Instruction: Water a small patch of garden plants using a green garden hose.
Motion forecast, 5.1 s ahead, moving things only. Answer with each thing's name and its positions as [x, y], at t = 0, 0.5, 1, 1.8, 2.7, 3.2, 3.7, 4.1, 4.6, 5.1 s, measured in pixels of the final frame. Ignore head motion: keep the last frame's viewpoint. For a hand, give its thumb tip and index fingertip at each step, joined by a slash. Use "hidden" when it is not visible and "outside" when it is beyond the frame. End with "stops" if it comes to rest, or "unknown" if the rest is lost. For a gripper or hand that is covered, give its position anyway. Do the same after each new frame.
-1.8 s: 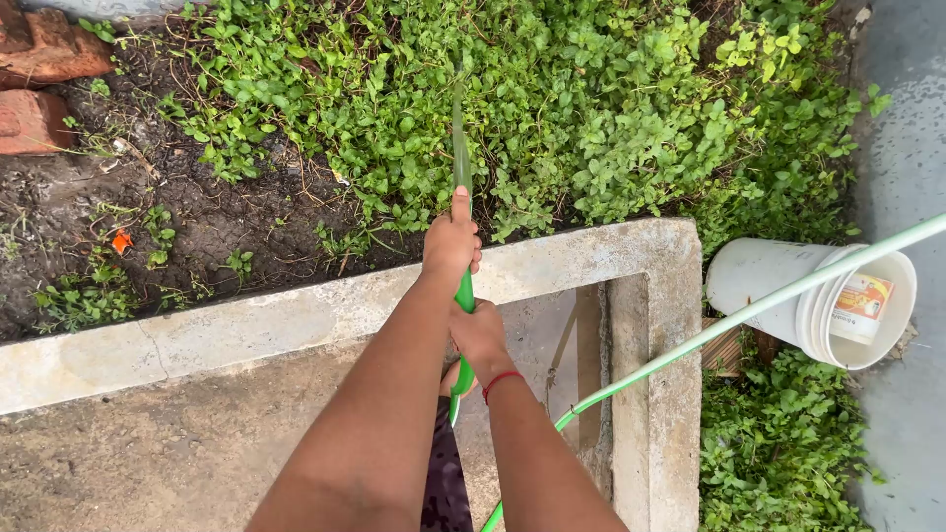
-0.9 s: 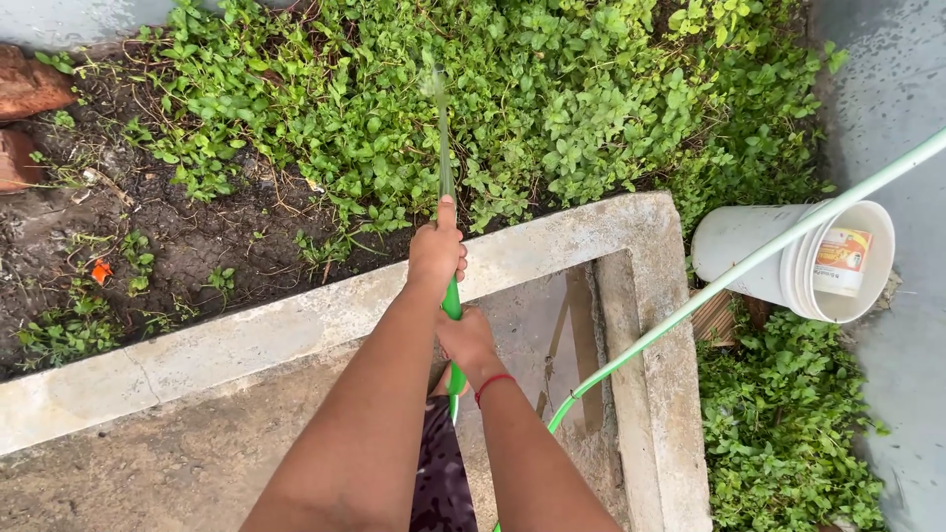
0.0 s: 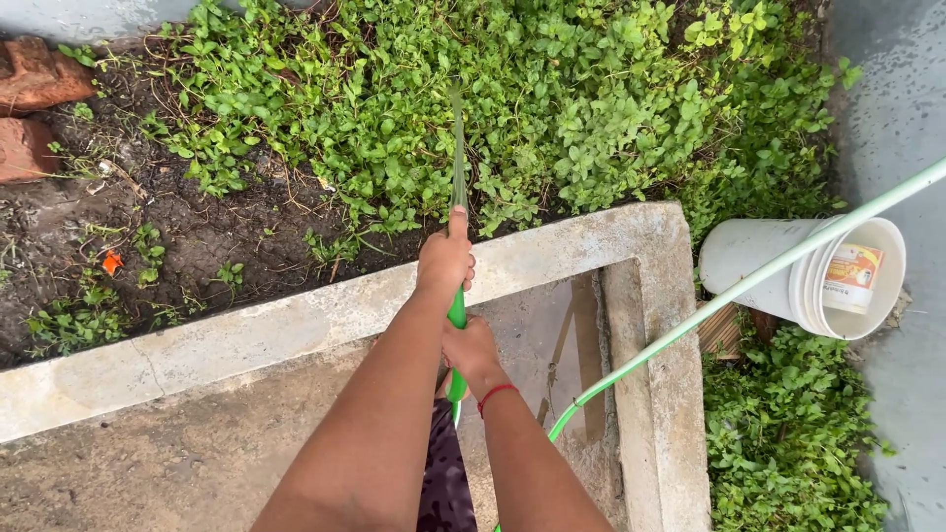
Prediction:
green garden hose: [457, 310] [458, 312] [458, 314] [454, 320] [427, 338] [447, 330] [454, 326] [458, 322] [460, 317] [458, 311]
left hand: [459, 207]/[469, 249] [463, 208]/[471, 252] [464, 211]/[471, 253] [459, 216]/[469, 260] [415, 244]/[431, 278] [442, 234]/[455, 272] [455, 231]/[467, 271] [459, 225]/[469, 266] [461, 222]/[474, 261] [448, 217]/[466, 255]
right hand: [433, 318]/[443, 342] [434, 320]/[443, 343] [436, 323]/[442, 343] [430, 326]/[438, 349] [410, 351]/[418, 374] [430, 341]/[435, 361] [435, 338]/[442, 360] [439, 333]/[445, 354] [441, 336]/[443, 346] [433, 319]/[449, 343]

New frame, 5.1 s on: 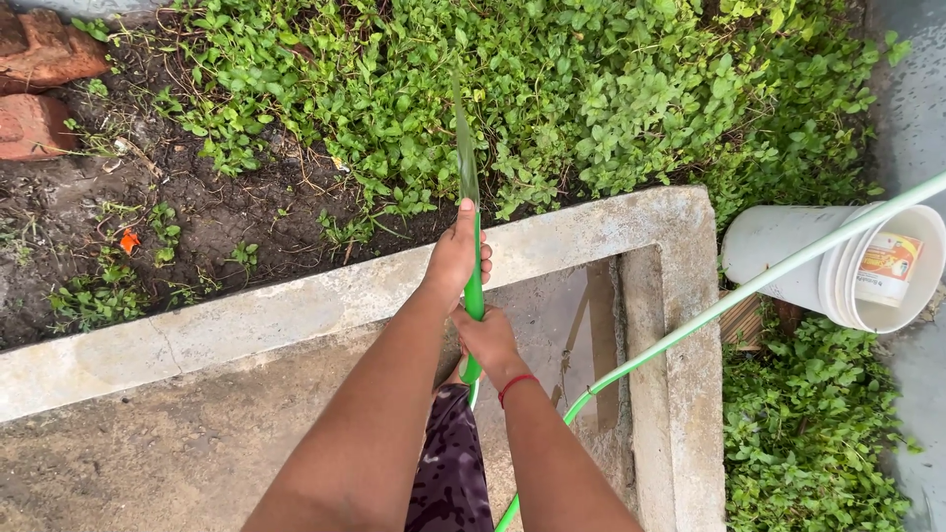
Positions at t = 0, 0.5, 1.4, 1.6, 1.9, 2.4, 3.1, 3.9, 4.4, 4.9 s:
green garden hose: [473, 299] [476, 303] [473, 310] [472, 310] [475, 309] [470, 317] [453, 333] [431, 335] [434, 336] [446, 327]
left hand: [465, 201]/[484, 241] [477, 204]/[491, 247] [483, 212]/[491, 253] [482, 212]/[491, 253] [485, 214]/[494, 255] [479, 218]/[488, 262] [478, 242]/[475, 287] [418, 247]/[435, 281] [404, 247]/[428, 277] [437, 233]/[456, 267]
right hand: [448, 305]/[463, 330] [451, 312]/[462, 334] [451, 323]/[457, 340] [451, 323]/[458, 341] [453, 323]/[459, 343] [450, 328]/[451, 347] [417, 345]/[424, 353] [412, 354]/[425, 374] [418, 352]/[430, 371] [423, 342]/[436, 360]

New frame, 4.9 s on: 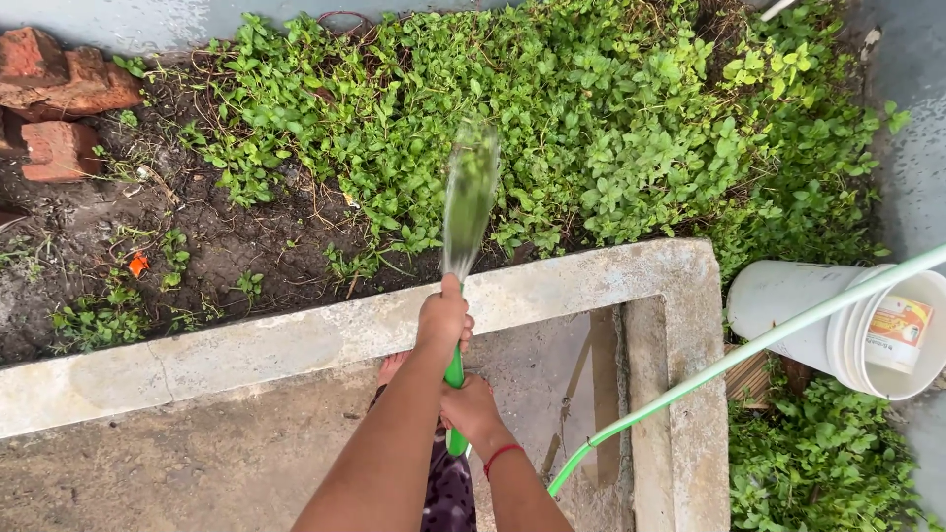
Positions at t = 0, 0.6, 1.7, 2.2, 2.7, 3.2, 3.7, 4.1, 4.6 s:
green garden hose: [454, 369] [479, 357] [495, 343] [492, 344] [490, 345] [493, 343] [493, 322] [495, 314] [496, 314]
left hand: [450, 276]/[466, 310] [485, 260]/[496, 294] [497, 251]/[508, 286] [501, 254]/[510, 288] [499, 258]/[508, 290] [500, 253]/[509, 286] [499, 230]/[509, 267] stops
right hand: [430, 384]/[442, 404] [448, 365]/[449, 367] [472, 358]/[480, 370] [470, 356]/[476, 370] [461, 356]/[472, 371] [466, 353]/[474, 371] [476, 335]/[478, 350] [478, 324]/[481, 344] [476, 319]/[480, 343]

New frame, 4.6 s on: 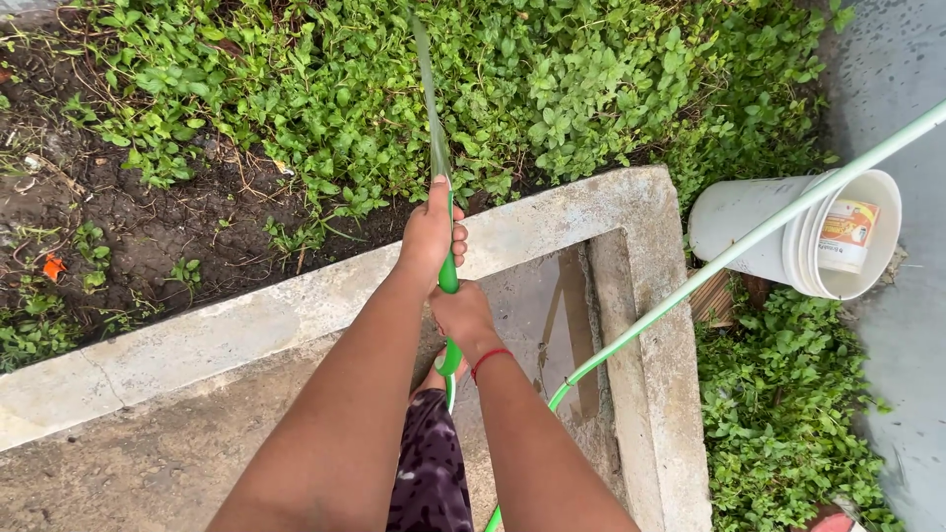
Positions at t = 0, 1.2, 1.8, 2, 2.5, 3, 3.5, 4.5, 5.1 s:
left hand: [440, 178]/[457, 218] [445, 187]/[462, 226] [446, 192]/[462, 230] [448, 193]/[464, 233] stops
right hand: [428, 284]/[437, 309] [431, 297]/[438, 318] [427, 297]/[437, 320] [428, 302]/[439, 320] stops

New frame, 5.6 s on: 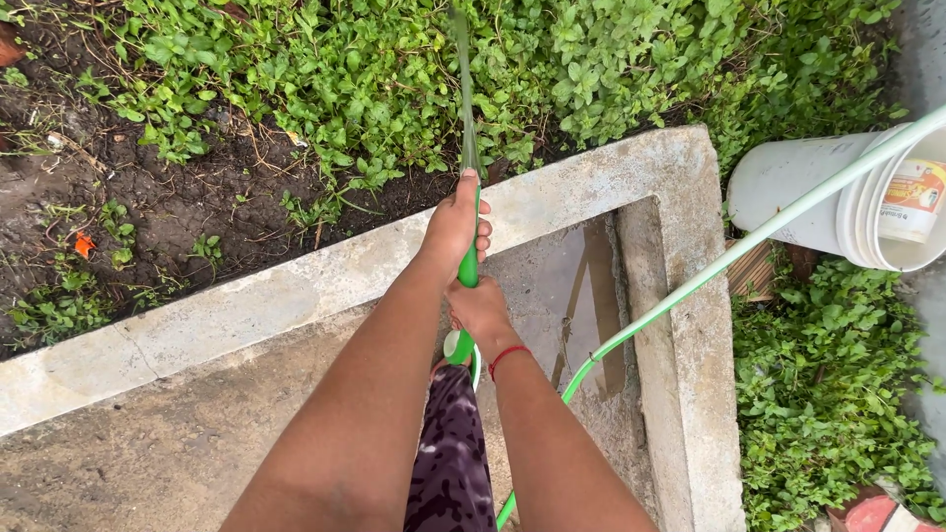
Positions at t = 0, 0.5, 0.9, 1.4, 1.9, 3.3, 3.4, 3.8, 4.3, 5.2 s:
green garden hose: [469, 269] [474, 265] [492, 237] [582, 144] [624, 18] outside outside outside [600, 51] [593, 56]
left hand: [470, 173]/[485, 212] [475, 164]/[490, 208] [496, 130]/[506, 179] [561, 8]/[583, 70] outside outside outside outside outside outside
right hand: [446, 283]/[453, 298] [452, 275]/[460, 294] [469, 248]/[477, 270] [567, 160]/[580, 180] [603, 31]/[610, 64] outside outside outside/[626, 1] [599, 76]/[604, 86] [593, 79]/[595, 92]

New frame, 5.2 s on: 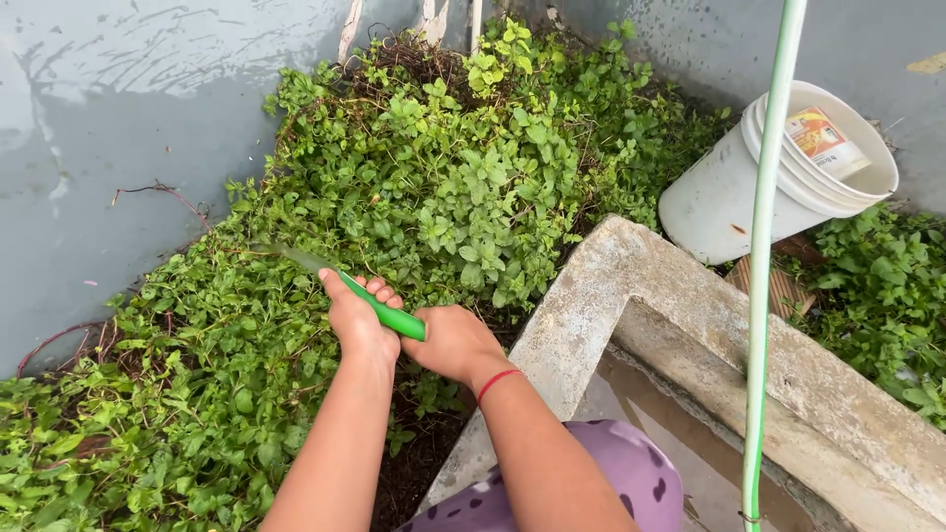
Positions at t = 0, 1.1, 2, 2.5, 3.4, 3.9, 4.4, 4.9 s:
green garden hose: [398, 321] [401, 316] [385, 335] [391, 333] [388, 330] [388, 333] [395, 333] [430, 308]
left hand: [320, 271]/[359, 285] [344, 243]/[376, 266] [305, 308]/[348, 312] [311, 306]/[353, 311] [314, 298]/[355, 303] [322, 291]/[358, 303] [343, 262]/[372, 285] [414, 199]/[426, 242]
right hand: [406, 340]/[419, 342] [404, 336]/[415, 335] [400, 359]/[414, 350] [406, 356]/[418, 347] [403, 354]/[417, 345] [400, 360]/[415, 354] [398, 359]/[411, 357] [419, 327]/[430, 339]

